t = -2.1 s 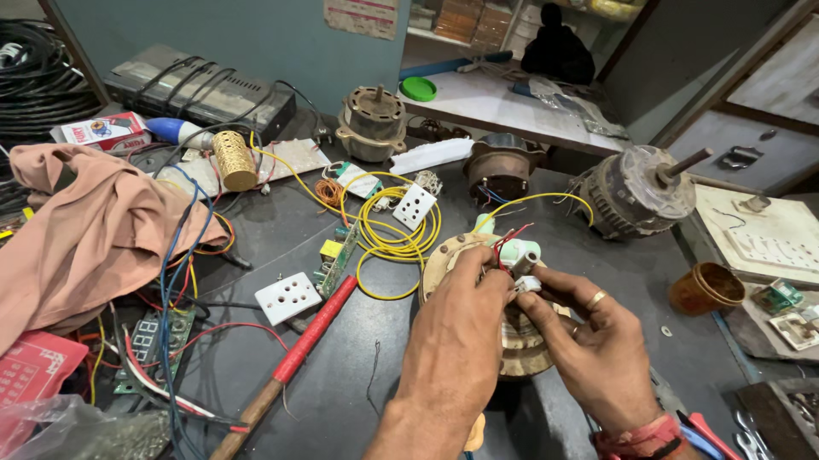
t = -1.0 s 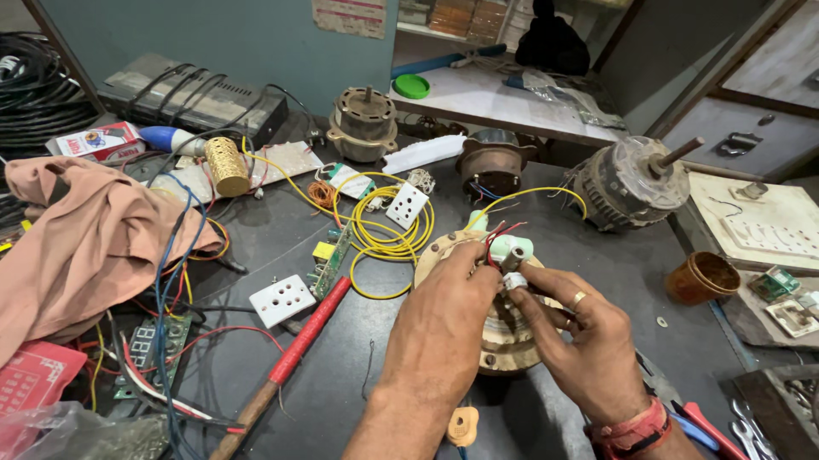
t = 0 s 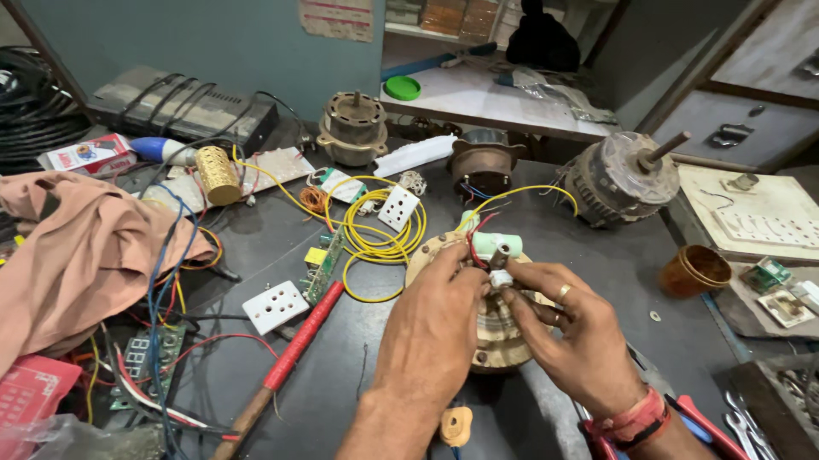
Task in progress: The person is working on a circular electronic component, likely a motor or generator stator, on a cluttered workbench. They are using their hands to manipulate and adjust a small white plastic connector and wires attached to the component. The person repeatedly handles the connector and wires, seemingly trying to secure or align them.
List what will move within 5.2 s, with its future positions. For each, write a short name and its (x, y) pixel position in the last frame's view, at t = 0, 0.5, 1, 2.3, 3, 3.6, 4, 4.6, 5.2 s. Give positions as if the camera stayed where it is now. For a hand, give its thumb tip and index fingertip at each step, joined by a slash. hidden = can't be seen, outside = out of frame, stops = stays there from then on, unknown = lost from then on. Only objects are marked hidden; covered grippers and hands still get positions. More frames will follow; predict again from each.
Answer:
left hand: (476, 292)/(476, 279) (479, 291)/(487, 272) (488, 293)/(490, 271) (482, 296)/(486, 278) (476, 293)/(487, 273) (474, 293)/(487, 276) (481, 292)/(477, 280) stops

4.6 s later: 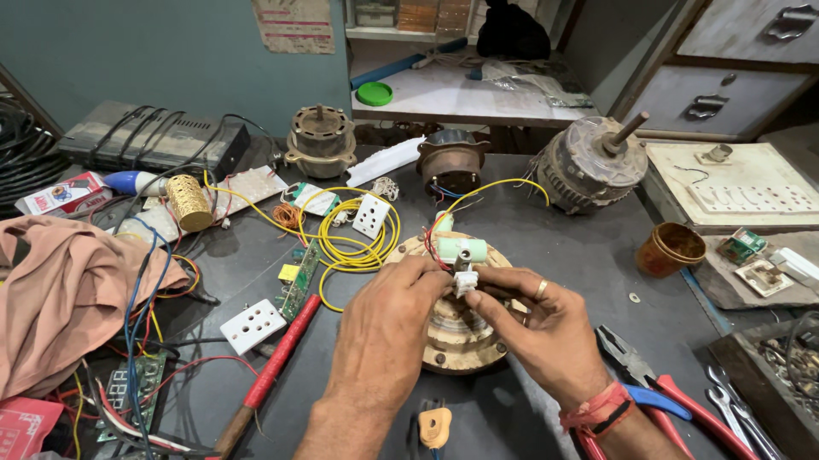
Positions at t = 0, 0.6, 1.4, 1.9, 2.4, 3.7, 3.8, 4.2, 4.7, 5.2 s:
thin red and white motor wires: (434, 253) (431, 252) (428, 237) stops
left hand: (433, 300)/(444, 280) (435, 297)/(444, 285) (444, 291)/(432, 270) (443, 291)/(441, 263) (446, 292)/(448, 276) (447, 290)/(454, 267) stops

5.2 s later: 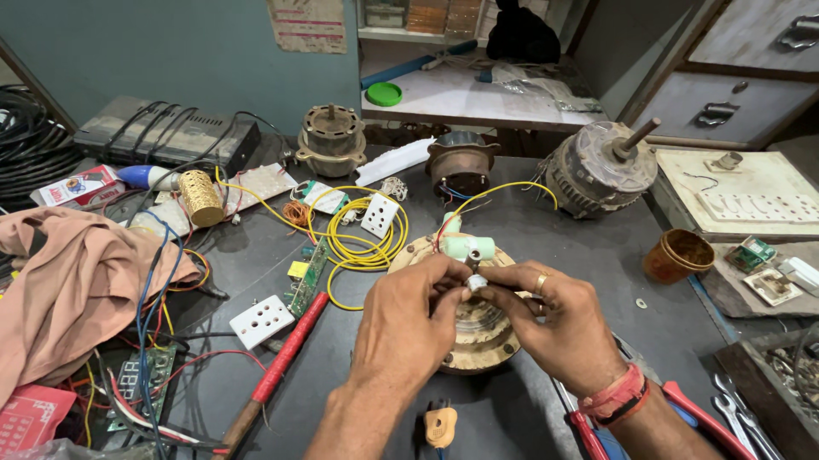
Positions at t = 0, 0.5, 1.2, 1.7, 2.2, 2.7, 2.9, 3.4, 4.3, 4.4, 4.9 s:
small white plastic connector: (476, 282) (474, 280) (472, 284) (475, 283) (483, 279) (484, 281) (485, 281) (491, 274) stops
thin red and white motor wires: (438, 244) (444, 243) (438, 245) (441, 244) (439, 247) (442, 250) (448, 270) (452, 277) (456, 276) (457, 278) (461, 289)
left hand: (463, 291)/(463, 275) (459, 290)/(461, 273) (461, 290)/(461, 273) (462, 291)/(464, 275) (457, 306)/(467, 271) (451, 308)/(447, 277) (438, 294)/(411, 268) (438, 268)/(436, 248) (450, 305)/(465, 287) (450, 307)/(465, 289) (451, 304)/(441, 264)
right hand: (492, 296)/(484, 273) (491, 295)/(485, 270) (482, 302)/(480, 269) (487, 295)/(487, 270) (489, 299)/(489, 256) (492, 302)/(494, 253) (491, 308)/(496, 255) (510, 366)/(512, 321) (511, 331)/(502, 313) (502, 335)/(499, 309) (494, 321)/(488, 309)

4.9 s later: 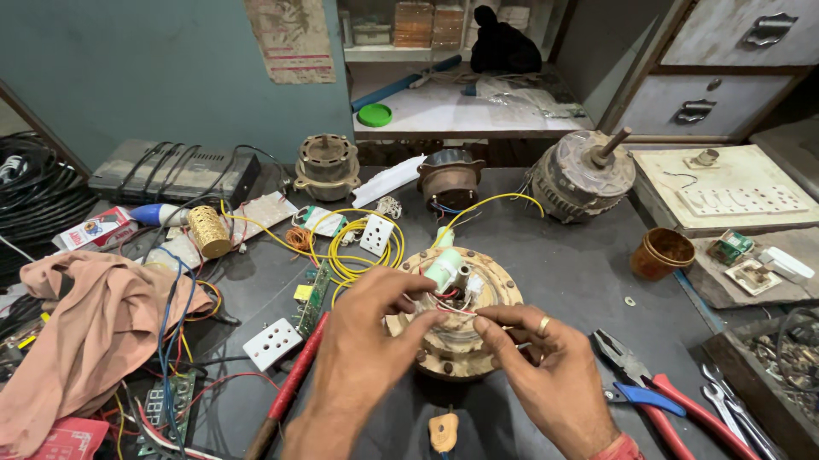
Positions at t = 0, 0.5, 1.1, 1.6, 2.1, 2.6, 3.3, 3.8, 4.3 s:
thin red and white motor wires: (450, 302) (451, 302) (458, 297) (459, 296) (448, 302) (440, 316) (451, 312) (465, 307) (447, 320)
left hand: (441, 317)/(429, 281) (438, 291)/(434, 286) (455, 304)/(454, 297) (457, 315)/(457, 302) (454, 313)/(451, 303) (456, 315)/(451, 303) (465, 312)/(456, 300) (451, 306)/(453, 295) (466, 313)/(458, 299)
right hand: (484, 329)/(478, 318) (471, 349)/(465, 328) (449, 366)/(443, 340) (490, 321)/(488, 291) (498, 311)/(488, 296) (497, 309)/(490, 281) (491, 310)/(482, 282) (491, 312)/(480, 286) (487, 313)/(478, 289)

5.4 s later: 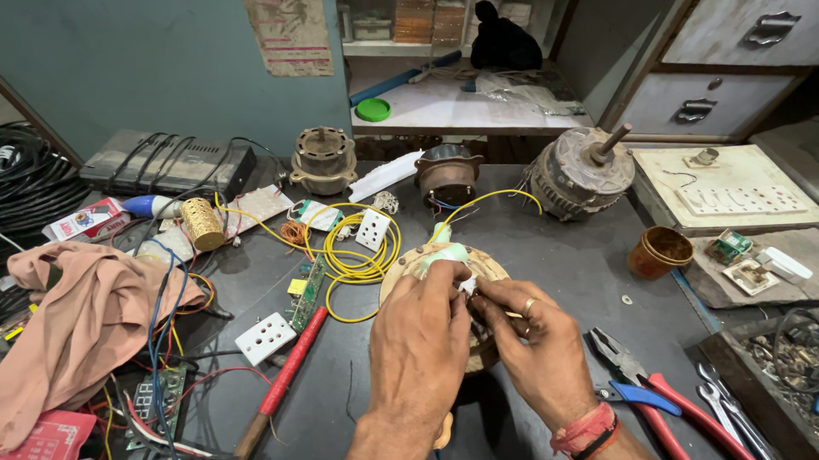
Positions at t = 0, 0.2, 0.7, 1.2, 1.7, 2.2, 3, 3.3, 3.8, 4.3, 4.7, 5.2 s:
thin red and white motor wires: (454, 298) (452, 299) (455, 302) (447, 292) (440, 282) (433, 272) (429, 304) (432, 298) (439, 283) stops
left hand: (459, 300)/(456, 273) (458, 300)/(456, 268) (452, 299)/(445, 284) (446, 299)/(447, 277) (444, 298)/(452, 283) (458, 302)/(453, 281) (451, 295)/(450, 279) (453, 306)/(446, 283) (427, 311)/(430, 266) (408, 312)/(403, 295) (431, 306)/(415, 293) (443, 304)/(432, 304)
right hand: (486, 307)/(480, 287) (487, 304)/(481, 287) (476, 300)/(472, 277) (473, 301)/(469, 282) (467, 301)/(469, 277) (478, 300)/(470, 284) (476, 298)/(470, 281) (478, 309)/(471, 283) (495, 307)/(497, 283) (468, 326)/(464, 299) (476, 321)/(467, 302) (477, 322)/(480, 305)

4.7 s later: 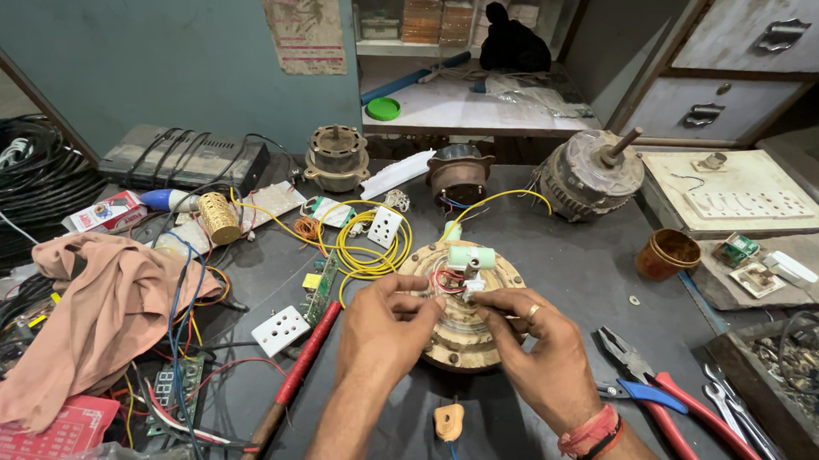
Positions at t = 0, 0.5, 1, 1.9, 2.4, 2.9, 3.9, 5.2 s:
left hand: (441, 301)/(425, 289) (452, 300)/(440, 300) (452, 302)/(451, 305) (459, 320)/(462, 301) (448, 306)/(449, 293) (448, 301)/(448, 292) (456, 302)/(452, 289) (459, 299)/(441, 301)
right hand: (485, 316)/(477, 297) (486, 317)/(489, 302) (470, 326)/(468, 311) (477, 323)/(473, 309) (494, 301)/(493, 276) (489, 304)/(484, 288) (490, 302)/(487, 288) (477, 316)/(488, 290)

